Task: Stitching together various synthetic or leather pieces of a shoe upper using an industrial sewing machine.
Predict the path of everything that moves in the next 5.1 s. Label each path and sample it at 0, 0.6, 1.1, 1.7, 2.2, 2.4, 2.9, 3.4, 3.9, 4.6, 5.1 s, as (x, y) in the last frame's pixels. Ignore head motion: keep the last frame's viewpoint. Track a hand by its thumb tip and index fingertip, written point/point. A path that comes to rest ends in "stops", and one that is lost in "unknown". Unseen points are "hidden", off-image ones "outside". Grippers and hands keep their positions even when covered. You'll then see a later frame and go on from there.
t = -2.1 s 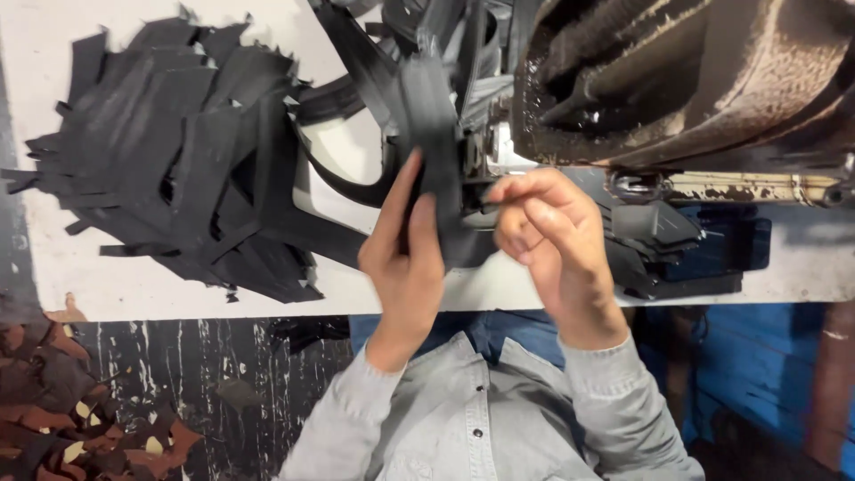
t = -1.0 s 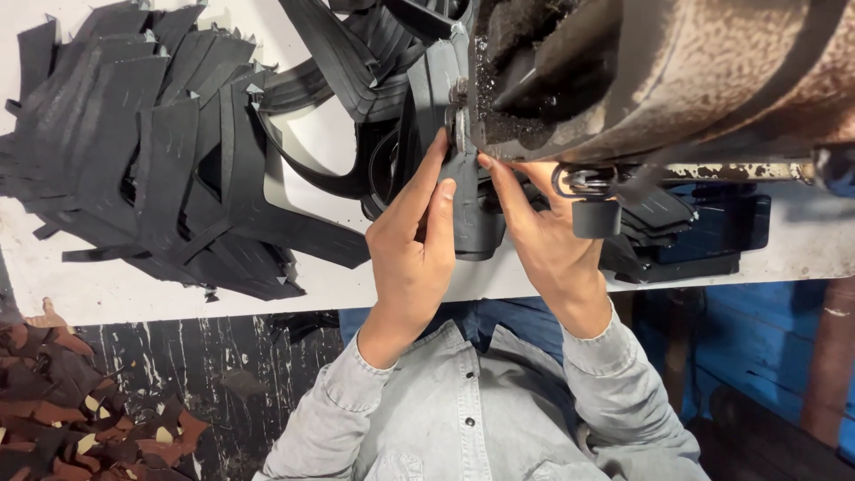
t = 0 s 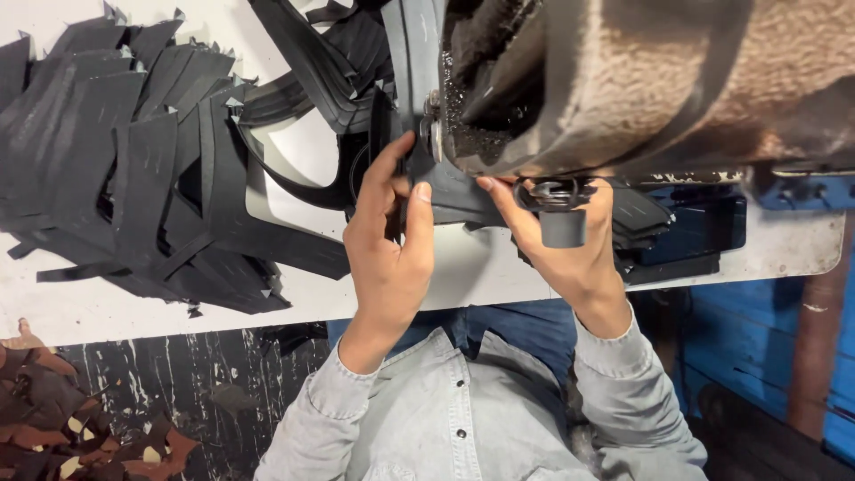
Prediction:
black V-shaped shoe upper piece: (434, 167) (436, 185) (430, 148) (422, 61) (400, 64) (413, 174) (432, 237) (440, 203) (439, 135) (391, 112) (419, 145)
left hand: (425, 190)/(407, 138) (435, 224)/(406, 165) (425, 228)/(416, 199) (428, 138)/(415, 104) (420, 122)/(415, 114) (412, 166)/(421, 130) (426, 260)/(397, 204) (438, 269)/(409, 214) (430, 181)/(409, 116) (417, 152)/(421, 130) (429, 256)/(403, 199)
right hand: (490, 189)/(502, 191) (467, 194)/(469, 167) (468, 188)/(469, 171) (477, 183)/(477, 174) (512, 192)/(516, 171) (495, 200)/(484, 183) (461, 193)/(461, 163) (465, 190)/(464, 165) (471, 190)/(467, 165) (492, 175)/(510, 168) (463, 188)/(462, 164)

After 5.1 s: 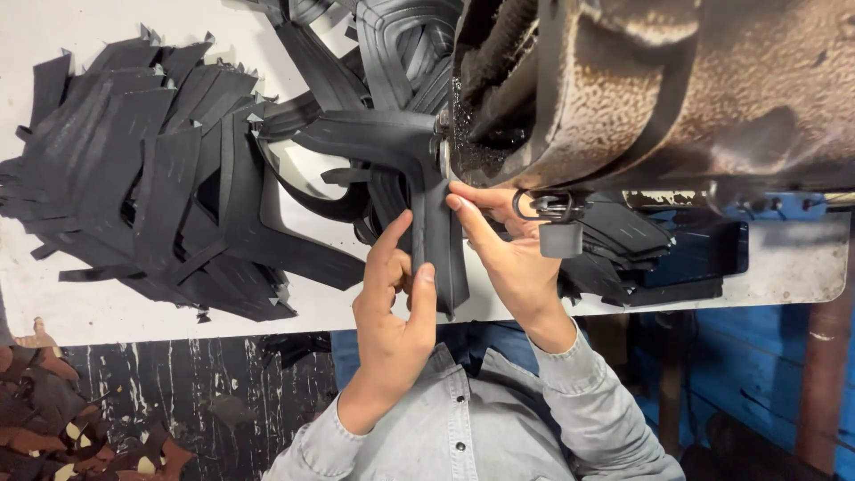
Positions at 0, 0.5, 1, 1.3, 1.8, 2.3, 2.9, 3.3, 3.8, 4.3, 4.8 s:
black V-shaped shoe upper piece: (421, 167) (422, 136) (378, 92) (401, 100) (469, 232) (456, 262) (456, 258) (458, 229) (458, 193) (454, 207) (435, 138)
black V-shaped shoe upper piece: hidden hidden hidden hidden hidden hidden hidden hidden hidden (602, 233) (553, 244)
left hand: (427, 270)/(405, 216) (420, 244)/(397, 194) (436, 173)/(417, 143) (427, 158)/(419, 134) (446, 103)/(466, 34) (440, 217)/(425, 164) (437, 215)/(425, 164) (442, 247)/(430, 196) (428, 180)/(430, 159) (434, 251)/(424, 205) (430, 214)/(426, 183)
right hand: (461, 207)/(461, 185) (458, 210)/(456, 187) (501, 186)/(494, 189) (548, 183)/(563, 183) (482, 246)/(500, 224) (466, 302)/(482, 286) (476, 289)/(478, 265) (495, 243)/(493, 217) (506, 199)/(500, 193) (458, 244)/(481, 190) (540, 201)/(565, 182)

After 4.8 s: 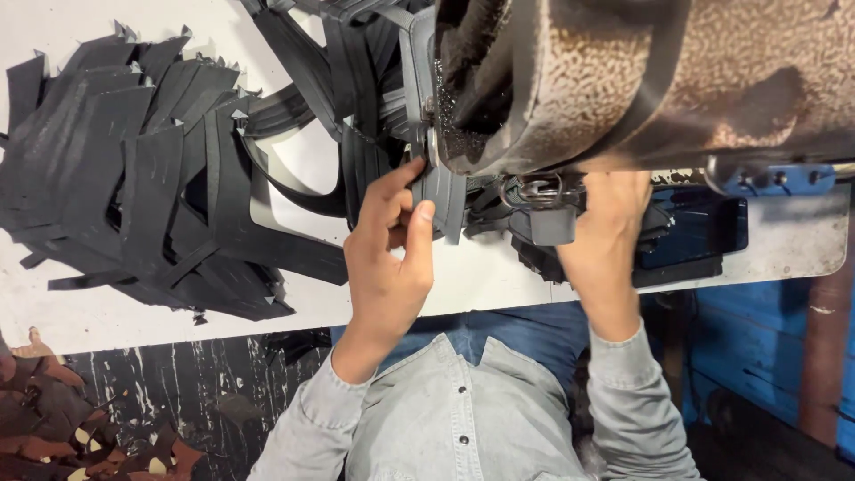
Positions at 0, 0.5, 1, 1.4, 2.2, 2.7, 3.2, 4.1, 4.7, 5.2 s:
black V-shaped shoe upper piece: (430, 127) (410, 61) (410, 61) (410, 61) hidden hidden hidden hidden hidden hidden
black V-shaped shoe upper piece: (554, 234) (515, 253) (432, 259) (438, 251) (443, 188) (441, 209) (433, 180) (412, 73) (389, 164) (424, 229)
left hand: (427, 207)/(423, 175) (440, 223)/(451, 205) (422, 207)/(416, 172) (427, 212)/(404, 161) (413, 177)/(408, 135) (431, 242)/(413, 190) (423, 247)/(411, 197) (410, 130)/(376, 87) (388, 164)/(393, 136) (414, 239)/(388, 181)
right hand: (540, 190)/(566, 170) (489, 279)/(504, 270) (442, 309)/(447, 296) (468, 276)/(467, 266) (487, 191)/(500, 191) (471, 200)/(472, 182) (466, 197)/(465, 180) (500, 187)/(498, 177) (508, 231)/(509, 193) (478, 209)/(476, 177)

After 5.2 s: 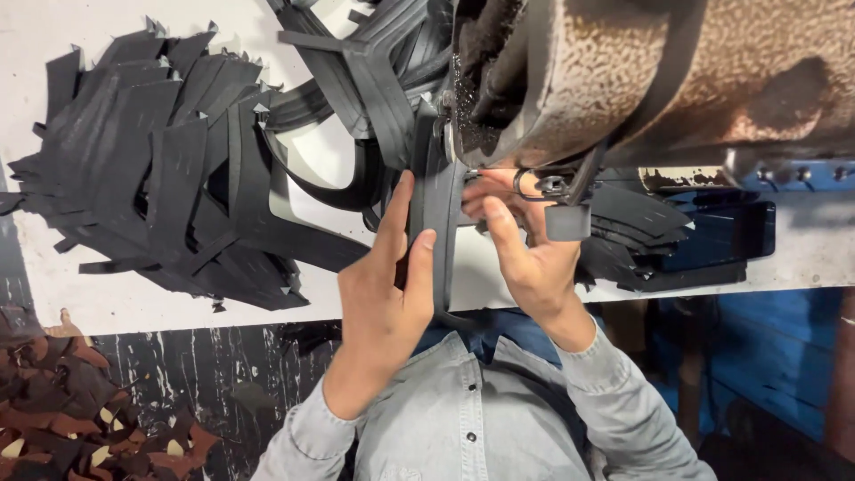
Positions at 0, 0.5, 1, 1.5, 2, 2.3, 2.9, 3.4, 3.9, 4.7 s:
black V-shaped shoe upper piece: (436, 220) (443, 220) (438, 172) (432, 136) (421, 130) (432, 162) (435, 155) (435, 104) (408, 60) (460, 220)
left hand: (425, 232)/(401, 174) (446, 281)/(413, 215) (432, 216)/(407, 154) (434, 148)/(418, 78) (426, 178)/(422, 142) (427, 236)/(411, 185) (435, 269)/(413, 203) (428, 195)/(407, 133) (427, 126)/(422, 90) (458, 189)/(436, 132)
right hand: (490, 204)/(488, 171) (469, 195)/(466, 170) (469, 191)/(466, 168) (481, 196)/(477, 190) (504, 183)/(517, 175) (503, 194)/(510, 189) (472, 192)/(468, 169) (473, 191)/(478, 198) (549, 150)/(554, 124) (457, 278)/(482, 222)

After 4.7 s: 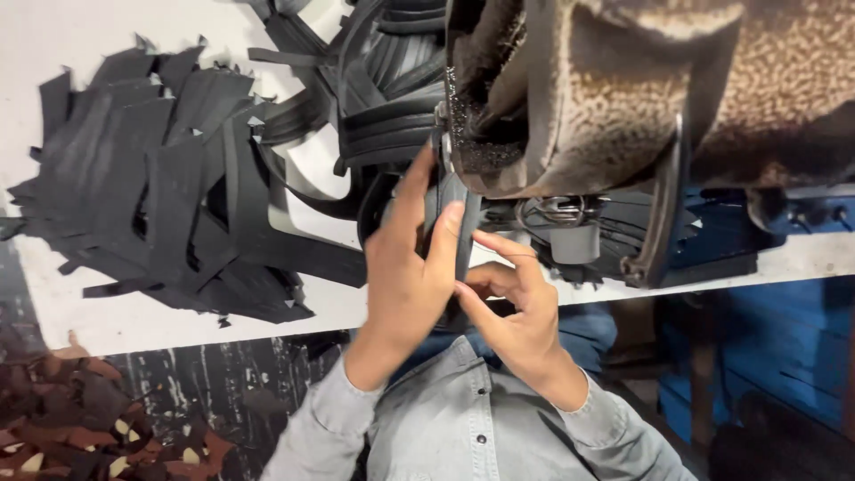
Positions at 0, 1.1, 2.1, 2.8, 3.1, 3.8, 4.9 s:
black V-shaped shoe upper piece: (457, 234) (431, 237) (441, 213) (440, 123) (440, 63) hidden hidden
black V-shaped shoe upper piece: hidden hidden hidden (613, 216) (613, 216) (618, 213) (633, 213)
tangled bunch of stitched black pieces: (367, 94) (367, 94) (367, 94) (367, 94) (367, 94) (278, 111) hidden
left hand: (453, 205)/(428, 148) (435, 252)/(422, 199) (426, 196)/(402, 138) (429, 209)/(420, 171) (437, 161)/(429, 127) (389, 64)/(381, 30) (350, 56)/(320, 19)
right hand: (458, 291)/(480, 233) (485, 249)/(487, 225) (464, 237)/(483, 187) (478, 225)/(489, 188) (529, 222)/(592, 178) (558, 213)/(623, 170) (566, 225)/(636, 170)

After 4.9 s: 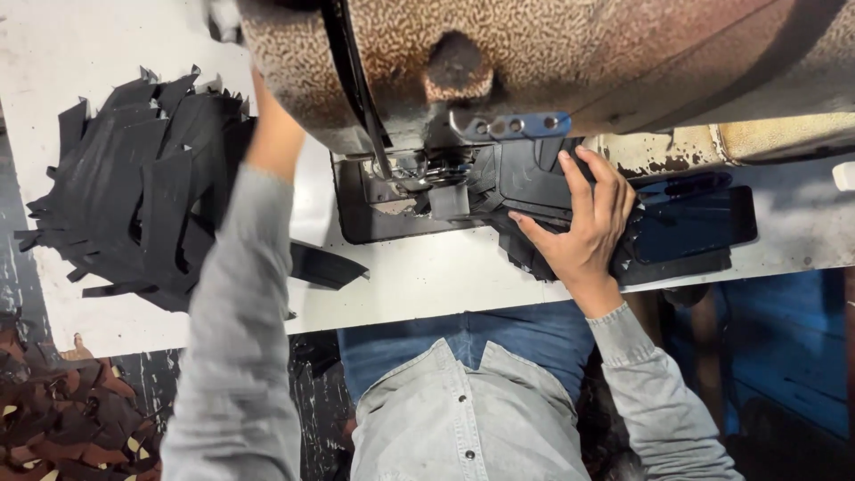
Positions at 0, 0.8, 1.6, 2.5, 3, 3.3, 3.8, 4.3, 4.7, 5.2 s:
black V-shaped shoe upper piece: (537, 184) (379, 270) (345, 238) (341, 175) (344, 182) (349, 179) (334, 111) (312, 64) (313, 183) (367, 231)
left hand: (321, 72)/(297, 43) (389, 246)/(379, 213) (362, 195)/(347, 154) (360, 204)/(347, 167) (353, 185)/(332, 145) (364, 239)/(348, 194) (353, 188)/(342, 154) (302, 71)/(290, 26) (285, 167)/(274, 187) (359, 256)/(333, 209)
right hand: (512, 212)/(564, 156) (398, 358)/(413, 311) (409, 279)/(402, 264) (410, 185)/(402, 169) (385, 204)/(392, 172) (398, 187)/(396, 173) (397, 191)/(399, 177) (419, 185)/(414, 182) (436, 204)/(432, 184) (389, 195)/(389, 175)

